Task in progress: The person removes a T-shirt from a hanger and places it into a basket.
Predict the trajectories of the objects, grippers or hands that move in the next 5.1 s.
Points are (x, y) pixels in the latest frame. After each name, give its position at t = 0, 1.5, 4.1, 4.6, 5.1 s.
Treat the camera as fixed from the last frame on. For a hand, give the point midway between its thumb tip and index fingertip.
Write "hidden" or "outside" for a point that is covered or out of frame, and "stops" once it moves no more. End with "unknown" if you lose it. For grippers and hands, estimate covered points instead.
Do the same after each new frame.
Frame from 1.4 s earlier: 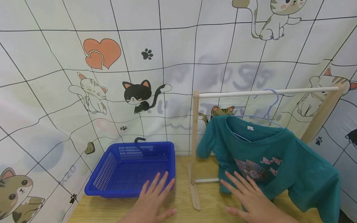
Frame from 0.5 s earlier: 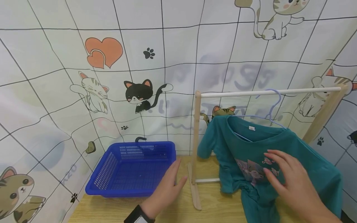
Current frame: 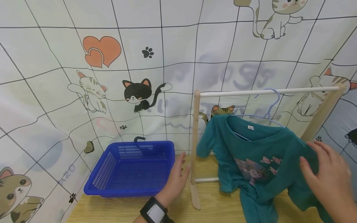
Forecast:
teal T-shirt: (262, 161) (263, 162) hidden (273, 188) (267, 193)
light purple wire hanger: (267, 128) (266, 129) hidden (271, 162) (265, 165)
left hand: (190, 158) (196, 151) (193, 148) (209, 159) (210, 170)

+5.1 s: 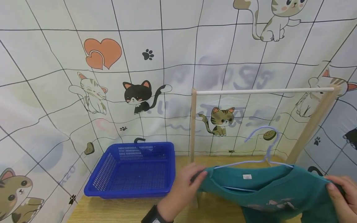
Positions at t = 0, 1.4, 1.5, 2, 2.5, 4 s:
teal T-shirt: (267, 195) (222, 207) (220, 208) (218, 207) (214, 209) (213, 207)
light purple wire hanger: (264, 167) (224, 183) (226, 187) (227, 201) (229, 200) (236, 194)
left hand: (210, 171) (181, 204) (183, 205) (185, 210) (176, 205) (169, 198)
right hand: (330, 178) (244, 180) (239, 181) (232, 194) (239, 195) (247, 189)

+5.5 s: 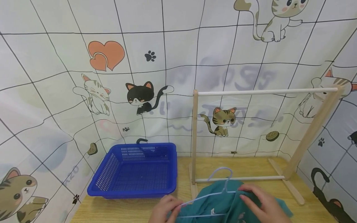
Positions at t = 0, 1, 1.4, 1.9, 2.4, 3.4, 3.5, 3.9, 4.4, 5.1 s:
light purple wire hanger: (224, 199) (213, 194) (210, 194) (205, 192) (200, 190) (194, 188) (194, 186) (192, 185) (188, 177) (187, 176)
left hand: (185, 206) (174, 200) (170, 200) (166, 198) (160, 196) (155, 194) (155, 193) stops
right hand: (241, 193) (245, 189) (246, 189) (248, 189) (251, 187) (261, 186) (262, 186) (263, 186) (265, 187) (263, 182)

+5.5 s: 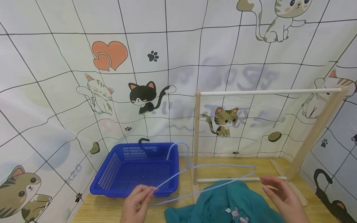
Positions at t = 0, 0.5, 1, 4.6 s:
light purple wire hanger: (192, 177) (203, 187) (208, 192) hidden
left hand: (156, 192) (165, 197) (168, 198) (198, 146)
right hand: (265, 181) (257, 185) (260, 189) unknown

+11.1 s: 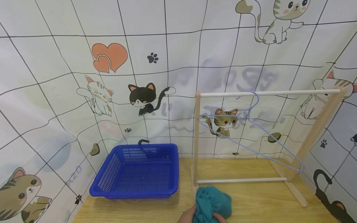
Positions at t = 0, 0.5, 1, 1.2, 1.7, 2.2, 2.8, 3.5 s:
teal T-shirt: hidden (209, 202) (205, 201) (202, 200) (199, 199) (195, 197) (175, 184) (155, 171)

